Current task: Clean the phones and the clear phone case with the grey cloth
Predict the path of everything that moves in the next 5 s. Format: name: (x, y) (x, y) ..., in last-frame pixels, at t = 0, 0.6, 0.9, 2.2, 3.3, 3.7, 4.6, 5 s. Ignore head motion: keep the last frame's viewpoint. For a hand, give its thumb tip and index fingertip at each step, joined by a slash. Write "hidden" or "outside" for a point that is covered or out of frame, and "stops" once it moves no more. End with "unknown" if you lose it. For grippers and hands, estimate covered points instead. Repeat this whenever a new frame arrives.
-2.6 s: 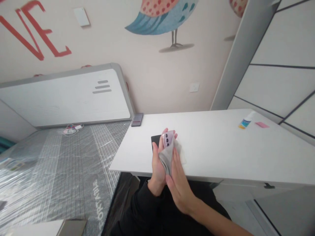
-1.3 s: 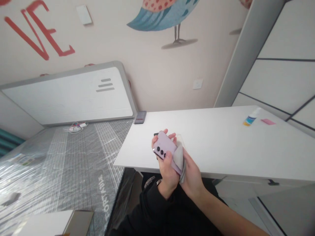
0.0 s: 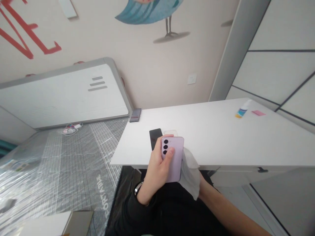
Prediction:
lilac smartphone: (172, 158) (187, 161) (190, 168) hidden (171, 144) (172, 141) (167, 152) (166, 157)
grey cleaning cloth: (190, 172) (200, 157) (196, 157) hidden (172, 155) (173, 155) (184, 167) (184, 176)
left hand: (173, 146)/(172, 138) (191, 173)/(179, 142) (191, 183)/(198, 166) (196, 179)/(199, 167) (160, 148)/(173, 149) (157, 145)/(176, 144) (172, 165)/(151, 138) (168, 171)/(150, 138)
right hand: (178, 152)/(167, 155) (195, 148)/(189, 150) (193, 148)/(188, 152) unknown

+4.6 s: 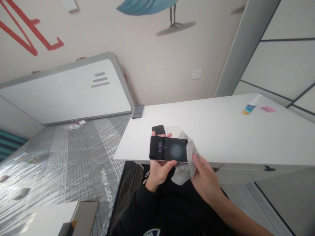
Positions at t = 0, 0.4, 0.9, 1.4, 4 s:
lilac smartphone: (169, 149) (168, 154) (162, 154) (168, 159) (187, 176)
grey cleaning cloth: (186, 164) (186, 172) (184, 169) (187, 173) (202, 164)
left hand: (174, 161)/(153, 135) (170, 167)/(151, 135) (167, 168)/(150, 135) (178, 178)/(159, 139) (201, 194)/(179, 175)
right hand: (192, 153)/(183, 146) (195, 155)/(176, 155) (184, 160)/(176, 160) (184, 157)/(178, 165) (197, 152)/(189, 154)

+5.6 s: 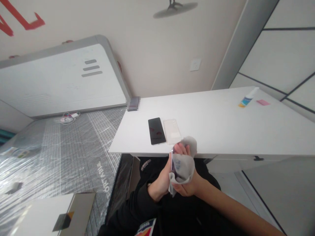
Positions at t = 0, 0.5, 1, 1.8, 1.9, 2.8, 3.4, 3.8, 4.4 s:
lilac smartphone: (173, 165) (178, 155) (185, 186) (181, 136) (179, 138) (183, 165) (180, 150) (185, 145) (183, 143)
grey cleaning cloth: (183, 165) (183, 158) (181, 163) (177, 148) (176, 151) (207, 118) (210, 116) stops
right hand: (165, 187)/(164, 156) (179, 169)/(178, 145) (185, 166)/(171, 154) (166, 162)/(159, 140) (165, 167)/(158, 143) (209, 109)/(205, 106) (180, 175)/(178, 151) (189, 165)/(183, 154) (189, 157)/(183, 149)

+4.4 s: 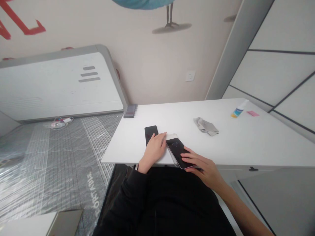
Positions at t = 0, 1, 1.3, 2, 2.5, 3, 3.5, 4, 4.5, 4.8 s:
lilac smartphone: (181, 153) (182, 152) (182, 153) (184, 153) (180, 153) (182, 151) (181, 148) (174, 138) (167, 139) (167, 140)
clear phone case: (172, 139) (179, 151) (180, 155) (183, 153) (180, 154) (182, 152) (181, 149) (174, 139) (167, 140) (167, 141)
left hand: (165, 140)/(169, 134) (168, 143)/(172, 138) (167, 143)/(172, 139) (174, 139)/(178, 135) (173, 138)/(174, 140) (181, 166)/(182, 164) (177, 164)/(179, 160) (140, 146)/(141, 139) (153, 152)/(149, 139) (153, 152)/(149, 140)
right hand: (186, 168)/(180, 160) (189, 165)/(188, 155) (185, 166)/(186, 149) (183, 172)/(181, 158) (184, 171)/(178, 163) (183, 164)/(179, 158) (183, 150)/(180, 146) (176, 139)/(175, 137) (173, 139)/(170, 134) (171, 140)/(170, 135)

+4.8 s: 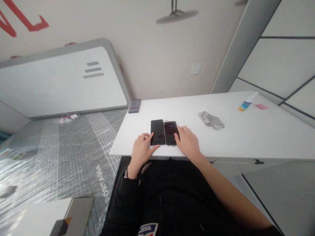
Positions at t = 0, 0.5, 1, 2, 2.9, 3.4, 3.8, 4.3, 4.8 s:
grey cleaning cloth: (212, 120) (209, 117) (216, 128) (204, 130) (203, 117) (201, 133) (196, 136) (198, 136) (196, 133)
left hand: (156, 145)/(152, 134) (165, 140)/(165, 130) (208, 126)/(207, 116) (189, 119)/(180, 125) (189, 110)/(188, 113) (194, 149)/(195, 143) (191, 146)/(188, 129) (191, 147)/(185, 128) (191, 146)/(184, 125)
right hand: (174, 134)/(174, 129) (206, 122)/(209, 119) (219, 120)/(215, 124) (218, 115)/(218, 125) (227, 101)/(218, 106) (227, 137)/(220, 138) (201, 134)/(200, 125) (206, 122)/(202, 120) (201, 138)/(197, 122)

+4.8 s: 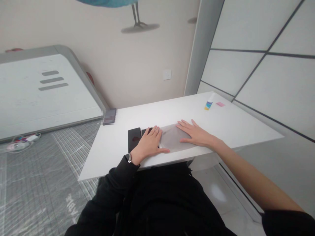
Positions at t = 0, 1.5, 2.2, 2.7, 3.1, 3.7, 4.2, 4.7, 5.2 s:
black smartphone: (134, 139) (134, 139) (134, 139) (134, 139) (134, 139) (134, 139) (134, 139) (135, 141) (130, 144)
small spray bottle: (210, 102) (202, 105) (185, 128) (183, 132) (184, 134) (216, 104) stops
left hand: (171, 151)/(163, 131) (146, 154)/(144, 140) (147, 155)/(142, 139) (147, 156)/(142, 140) (147, 155)/(141, 140) (147, 155)/(141, 140) (141, 149)/(137, 138) (136, 145)/(126, 136) (134, 146)/(123, 136)
right hand: (179, 141)/(175, 125) (197, 96)/(193, 97) (179, 129)/(173, 119) (181, 135)/(175, 131) (181, 135)/(176, 132) (209, 107)/(218, 94) (198, 121)/(199, 106) (172, 150)/(168, 135) (181, 129)/(185, 129)

